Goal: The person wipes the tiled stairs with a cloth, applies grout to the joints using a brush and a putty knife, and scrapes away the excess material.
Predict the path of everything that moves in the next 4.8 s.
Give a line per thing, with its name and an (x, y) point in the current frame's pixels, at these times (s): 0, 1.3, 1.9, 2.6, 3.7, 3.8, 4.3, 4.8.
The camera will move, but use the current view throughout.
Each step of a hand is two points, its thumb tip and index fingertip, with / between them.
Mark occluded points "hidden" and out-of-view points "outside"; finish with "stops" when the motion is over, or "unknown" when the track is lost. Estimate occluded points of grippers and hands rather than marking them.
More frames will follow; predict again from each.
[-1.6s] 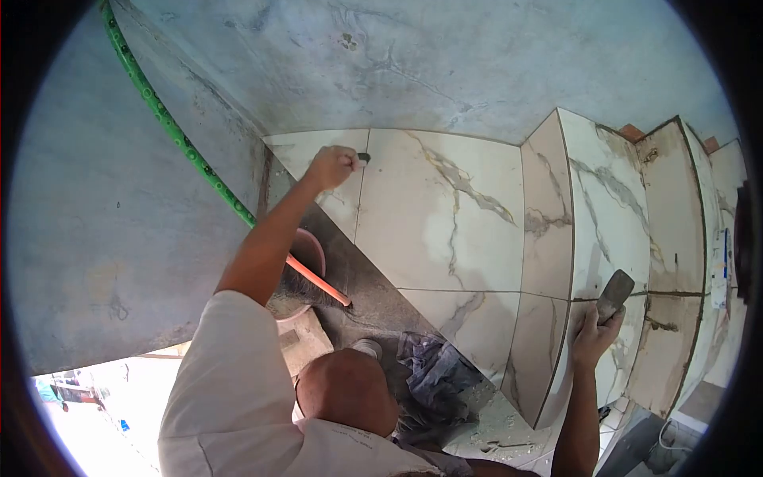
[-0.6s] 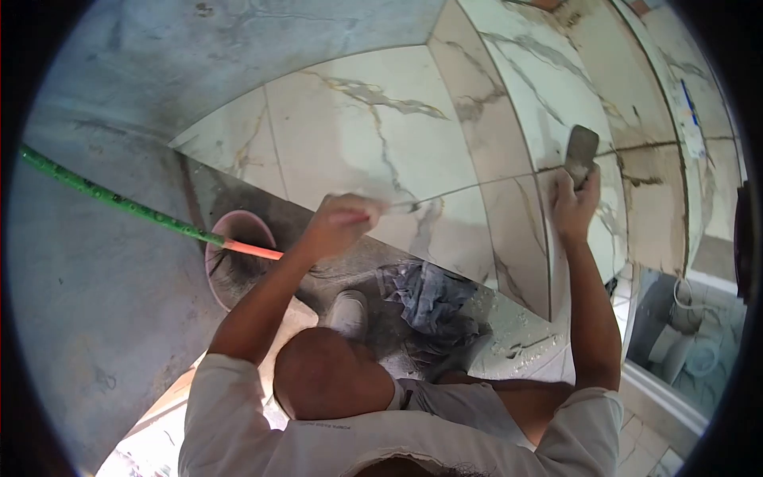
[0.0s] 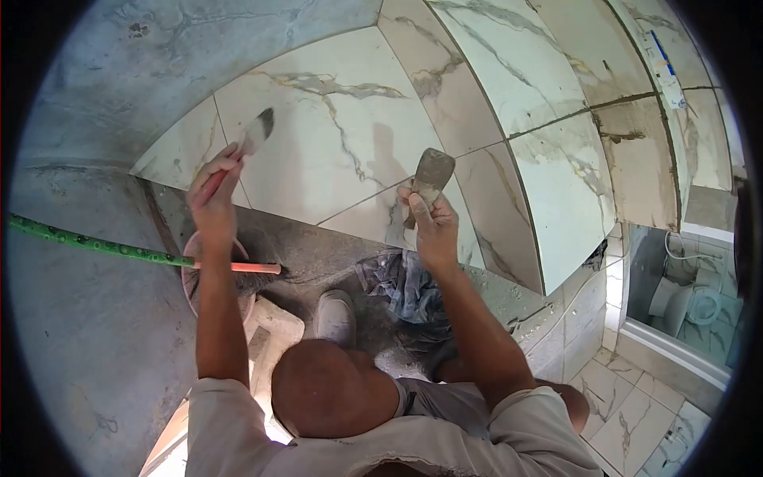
paintbrush with red handle: (244, 143) (476, 283) (458, 207) (434, 177) (300, 48) (247, 70) (180, 124) (173, 162)
metal putty knife: (429, 182) (470, 342) (496, 335) (490, 315) (491, 296) (493, 300) (489, 289) (491, 290)
left hand: (234, 164)/(235, 159) (475, 279)/(476, 276) (450, 220)/(454, 219) (437, 184)/(437, 186) (293, 38)/(291, 46) (241, 60)/(241, 66) (156, 125)/(162, 131) (152, 154)/(155, 157)
right hand: (411, 195)/(405, 190) (469, 349)/(459, 360) (490, 346)/(480, 357) (484, 324)/(475, 337) (484, 309)/(477, 321) (487, 312)/(476, 326) (488, 307)/(478, 319) (487, 305)/(479, 315)

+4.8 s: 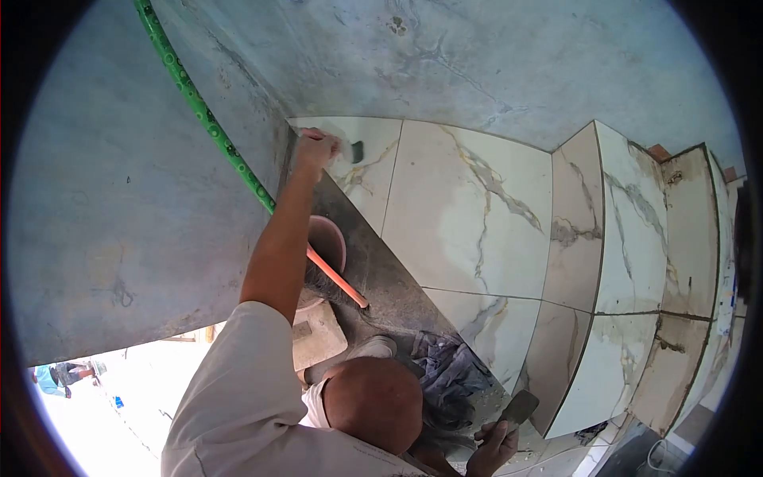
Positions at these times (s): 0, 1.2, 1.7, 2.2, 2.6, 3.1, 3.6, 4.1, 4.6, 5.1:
paintbrush with red handle: (342, 150) (274, 271) (277, 283) (278, 273) (282, 278) (279, 281) (283, 271) (340, 178) (368, 143) (390, 119)
metal putty knife: (515, 413) (339, 151) (350, 166) (363, 178) (371, 187) (333, 158) (302, 133) (473, 227) (494, 326) (503, 350)
left hand: (328, 129)/(329, 133) (265, 296)/(259, 286) (272, 298)/(270, 289) (268, 291)/(266, 282) (271, 295)/(270, 286) (271, 298)/(270, 287) (270, 292)/(268, 281) (328, 186)/(330, 188) (279, 111)/(275, 110) (371, 101)/(368, 106)
right hand: (506, 421)/(494, 425) (344, 160)/(346, 152) (349, 166)/(355, 166) (369, 190)/(371, 180) (375, 200)/(376, 187) (333, 167)/(337, 160) (311, 142)/(318, 140) (465, 238)/(475, 218) (488, 334)/(499, 318) (497, 359)/(509, 343)

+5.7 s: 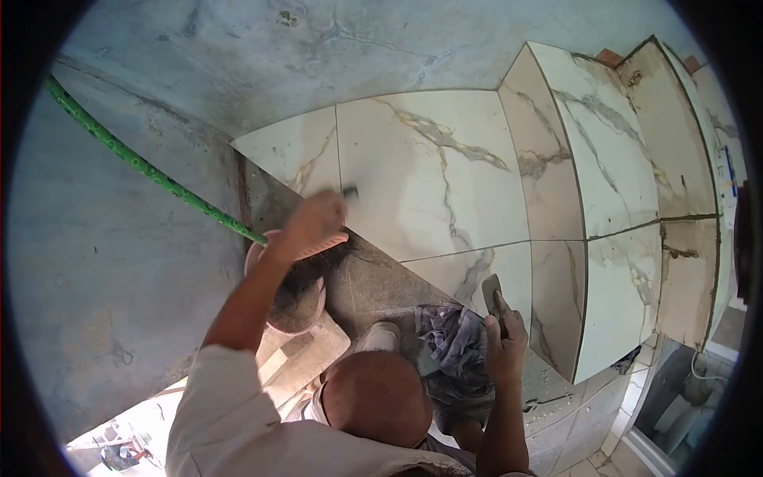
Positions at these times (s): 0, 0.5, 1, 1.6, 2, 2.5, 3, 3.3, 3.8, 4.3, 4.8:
paintbrush with red handle: (340, 198) (383, 196) (420, 333) (392, 336) (380, 341) (375, 336) (366, 326) (373, 322) (358, 321) (460, 261) (432, 269)
metal putty knife: (495, 301) (505, 300) (520, 300) (484, 276) (434, 260) (424, 249) (444, 250) (475, 252) (495, 242) (551, 280) (553, 299)
left hand: (338, 206)/(336, 205) (371, 212)/(372, 210) (402, 319)/(406, 319) (387, 339)/(388, 336) (375, 344)/(373, 343) (371, 340)/(369, 338) (362, 331)/(361, 327) (370, 327)/(367, 324) (355, 328)/(353, 324) (454, 263)/(450, 262) (432, 266)/(427, 264)
right hand: (489, 315)/(499, 292) (497, 317)/(517, 292) (514, 317)/(530, 298) (482, 290)/(473, 291) (419, 267)/(412, 260) (405, 258)/(402, 252) (430, 254)/(428, 250) (451, 252)/(450, 248) (471, 247)/(469, 243) (527, 266)/(530, 258) (530, 286)/(533, 278)

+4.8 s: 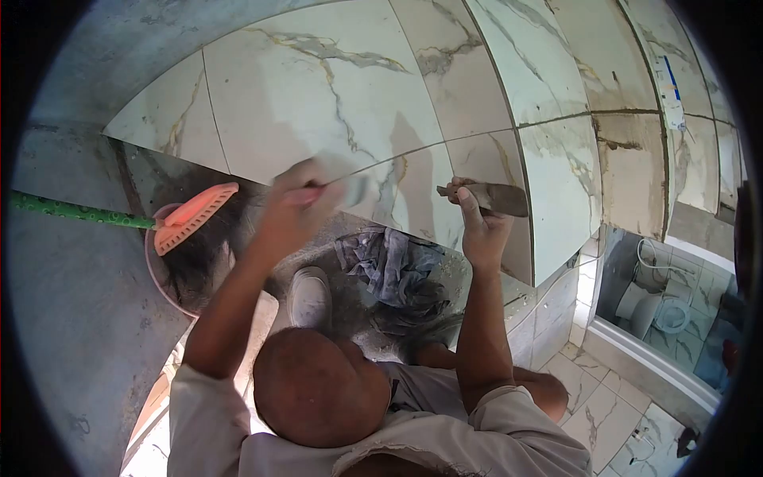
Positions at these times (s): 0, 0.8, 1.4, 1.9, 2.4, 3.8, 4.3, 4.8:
paintbrush with red handle: (336, 191) (281, 237) (279, 228) (280, 226) (285, 226) (362, 161) (258, 257) (239, 263)
metal putty knife: (491, 198) (440, 164) (431, 160) (422, 153) (431, 146) (489, 251) (389, 157) (365, 165)
left hand: (334, 187)/(329, 187) (271, 232)/(269, 241) (260, 227)/(260, 232) (257, 224)/(258, 229) (259, 225)/(261, 231) (364, 144)/(351, 148) (257, 242)/(244, 257) (232, 248)/(223, 264)
right hand: (461, 188)/(462, 178) (436, 144)/(446, 144) (420, 142)/(432, 141) (422, 139)/(431, 140) (428, 142)/(437, 136) (470, 212)/(482, 214) (386, 157)/(392, 150) (370, 162)/(375, 159)

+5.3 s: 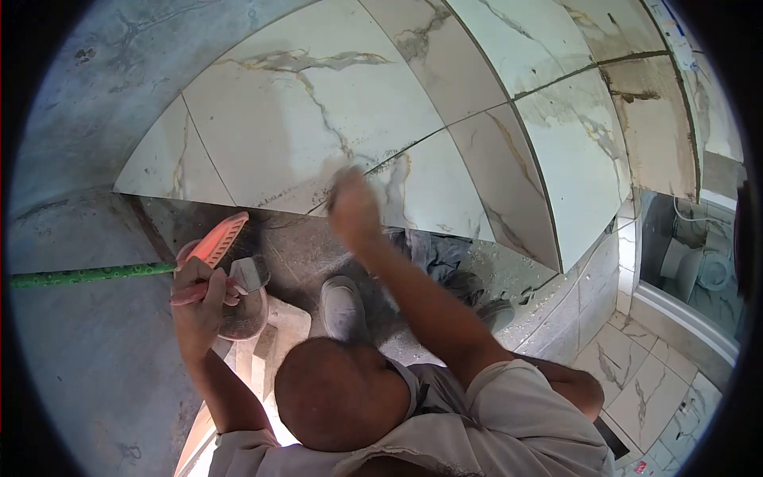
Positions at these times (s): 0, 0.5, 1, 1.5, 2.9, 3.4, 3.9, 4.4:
paintbrush with red handle: (232, 280) (408, 128) (439, 122) (378, 142) (314, 157) (384, 182) (416, 277) (439, 272)
metal putty knife: (333, 197) (453, 248) (472, 253) (474, 197) (501, 227) (510, 231) (533, 248) (506, 274)
left hand: (217, 268)/(220, 267) (393, 118)/(393, 125) (431, 110)/(414, 120) (374, 132)/(365, 143) (301, 153)/(303, 158) (379, 219)/(380, 216) (401, 260)/(405, 261) (432, 266)/(430, 269)
right hand: (343, 187)/(344, 181) (431, 220)/(448, 224) (459, 223)/(477, 214) (459, 173)/(463, 158) (472, 194)/(466, 179) (482, 199)/(486, 186) (505, 213)/(509, 199) (500, 281)/(510, 278)

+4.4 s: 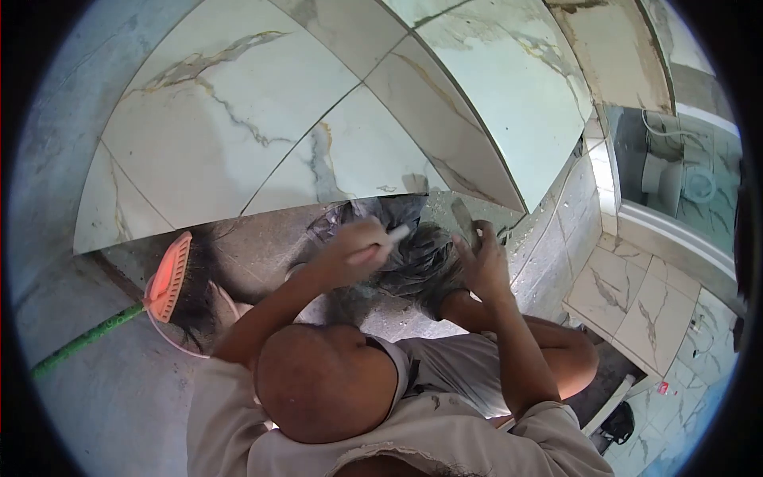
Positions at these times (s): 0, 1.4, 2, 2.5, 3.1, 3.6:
paintbrush with red handle: (386, 241) (302, 244) (307, 178) (413, 183) (412, 170) (292, 140)
metal putty knife: (466, 224) (403, 178) (466, 251) (484, 284) (473, 278) (481, 276)
left hand: (377, 236)/(375, 240) (280, 240)/(282, 245) (296, 181)/(297, 186) (411, 228)/(415, 220) (410, 215)/(405, 202) (290, 149)/(294, 144)
right hand: (460, 234)/(473, 228) (404, 171)/(398, 143) (458, 240)/(463, 221) (470, 261)/(473, 248) (465, 259)/(466, 247) (460, 256)/(458, 244)

